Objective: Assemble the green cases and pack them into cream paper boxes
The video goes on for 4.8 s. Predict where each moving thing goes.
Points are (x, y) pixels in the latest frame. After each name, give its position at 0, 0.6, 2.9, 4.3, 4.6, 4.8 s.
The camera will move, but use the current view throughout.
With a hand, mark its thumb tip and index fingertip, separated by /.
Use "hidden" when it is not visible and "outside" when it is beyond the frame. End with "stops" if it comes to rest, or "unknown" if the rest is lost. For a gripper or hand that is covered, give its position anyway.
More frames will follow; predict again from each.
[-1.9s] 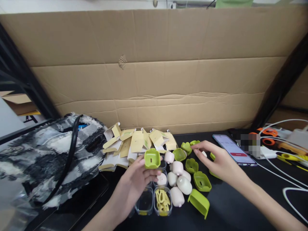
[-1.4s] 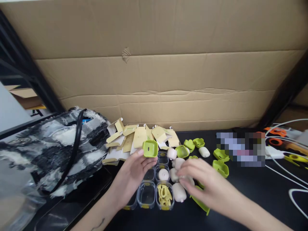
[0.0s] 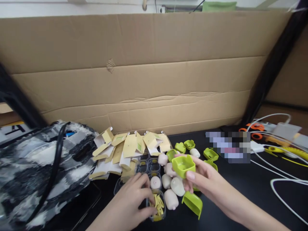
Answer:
green silicone case: (183, 166) (183, 177) (176, 185) (171, 208) (173, 207) (174, 204)
left hand: (152, 210)/(154, 209) (151, 191)/(143, 191) (160, 191)/(155, 183) (169, 207)/(172, 213) (167, 206)/(172, 210) (169, 206)/(170, 205)
right hand: (184, 172)/(175, 163) (180, 190)/(175, 172) (175, 207)/(171, 174) (174, 210)/(169, 193) (175, 208)/(168, 190) (176, 205)/(168, 188)

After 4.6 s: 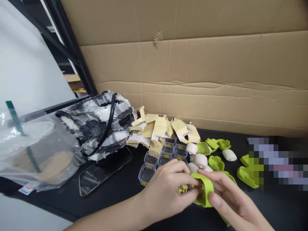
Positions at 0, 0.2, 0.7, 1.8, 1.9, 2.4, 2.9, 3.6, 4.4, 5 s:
green silicone case: (203, 190) (204, 188) (203, 190) (206, 175) (206, 174) (206, 179) (204, 182) (209, 179) (214, 180) (213, 180)
small yellow loop: hidden hidden hidden (203, 173) (203, 172) (200, 179) hidden hidden hidden hidden
left hand: (197, 186)/(202, 192) (200, 188)/(202, 187) (198, 188)/(202, 193) (200, 177)/(202, 178) (199, 175)/(202, 177) (200, 182)/(204, 181) (199, 183)/(205, 189) (206, 186)/(210, 192) (209, 193)/(213, 189) (210, 229)/(219, 189)
right hand: (208, 191)/(197, 174) (207, 189)/(197, 172) (206, 191)/(197, 177) (213, 182)/(207, 164) (212, 182)/(205, 164) (211, 185)/(204, 168) (210, 189)/(203, 171) (214, 189)/(208, 169) (219, 192)/(214, 171) (219, 190)/(212, 169)

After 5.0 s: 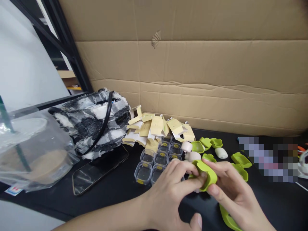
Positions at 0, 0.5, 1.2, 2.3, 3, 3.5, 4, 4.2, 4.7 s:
green silicone case: (205, 175) (203, 171) (229, 149) (222, 160) stops
green silicone case: (230, 218) (230, 218) (230, 218) (230, 218) (230, 218) (226, 162) (217, 166) (207, 178) (205, 188)
small yellow loop: hidden hidden hidden hidden (180, 158) (174, 153) (193, 161) (195, 171) (197, 185)
left hand: (201, 221)/(211, 184) (197, 202)/(205, 173) (173, 169)/(179, 173) (176, 178)/(177, 181) (177, 160)/(174, 158) (178, 157)/(177, 154) (193, 164)/(196, 160) (194, 174)/(198, 168) (197, 185)/(199, 186)
right hand: (210, 184)/(205, 165) (210, 176)/(202, 158) (222, 147)/(228, 150) unknown

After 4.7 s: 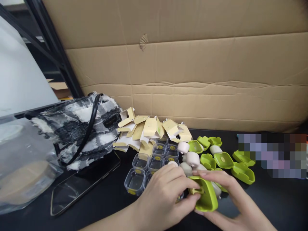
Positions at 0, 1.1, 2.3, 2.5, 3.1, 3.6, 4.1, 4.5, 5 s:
green silicone case: (205, 194) (210, 190) (259, 149) (276, 164) (270, 177) stops
green silicone case: (195, 147) (195, 147) (195, 147) (195, 147) (195, 147) (201, 137) (220, 151) (207, 170) (204, 174)
small yellow loop: hidden hidden hidden hidden hidden hidden (198, 175) (195, 158) (197, 172)
left hand: (196, 190)/(198, 192) (198, 197)/(209, 194) (172, 160)/(181, 160) (170, 166)/(174, 170) (164, 180)/(172, 185) (164, 185)/(164, 187) (195, 181)/(199, 179) (198, 165)/(198, 158) (198, 177)/(201, 173)
right hand: (200, 199)/(200, 177) (203, 204)/(208, 177) (249, 159)/(254, 144) (267, 166)/(268, 157) (224, 149)/(218, 142) (203, 146)/(204, 134) (219, 158)/(218, 141) (206, 182)/(203, 157) (200, 188)/(204, 162)

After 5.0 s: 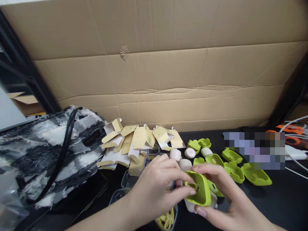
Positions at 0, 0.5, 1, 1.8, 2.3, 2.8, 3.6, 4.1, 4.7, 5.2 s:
green silicone case: (198, 189) (197, 197) (205, 180) (205, 187) (207, 195) (247, 186) (237, 183) stops
green silicone case: (194, 145) (194, 145) (194, 145) (194, 145) (194, 145) (194, 145) (195, 145) (208, 162) (202, 184) (202, 188)
small yellow loop: (191, 185) (189, 191) (202, 180) hidden hidden (262, 190) hidden hidden hidden hidden
left hand: (193, 191)/(195, 186) (196, 196)/(197, 196) (192, 187)/(205, 181) (192, 192)/(208, 191) (197, 213)/(208, 203) outside/(168, 196) outside/(172, 194) (171, 207)/(165, 205) (164, 189)/(167, 195) (181, 181)/(182, 171)
right hand: (196, 204)/(196, 173) (194, 214)/(195, 180) (202, 193)/(207, 166) (203, 206)/(207, 175) (205, 213)/(211, 183) (254, 193)/(234, 179) (192, 143)/(194, 143) (209, 165)/(218, 156) (204, 196)/(199, 169) (203, 198)/(193, 173)

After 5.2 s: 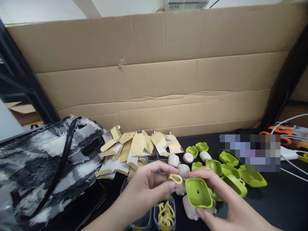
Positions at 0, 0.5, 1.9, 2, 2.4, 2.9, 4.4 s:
green silicone case: (199, 193) (198, 196) (197, 219) (199, 218) (200, 211) (201, 215) hidden
small yellow loop: (176, 179) (184, 190) (192, 217) (193, 214) (197, 210) hidden hidden
left hand: (179, 186)/(179, 177) (180, 195)/(189, 191) (199, 214)/(194, 216) (203, 219)/(195, 212) (200, 214)/(194, 217) (197, 225)/(203, 212) (198, 218)/(206, 212)
right hand: (201, 203)/(190, 178) (199, 208)/(192, 178) outside/(187, 201) outside/(190, 198) outside/(193, 195) outside/(195, 196) unknown

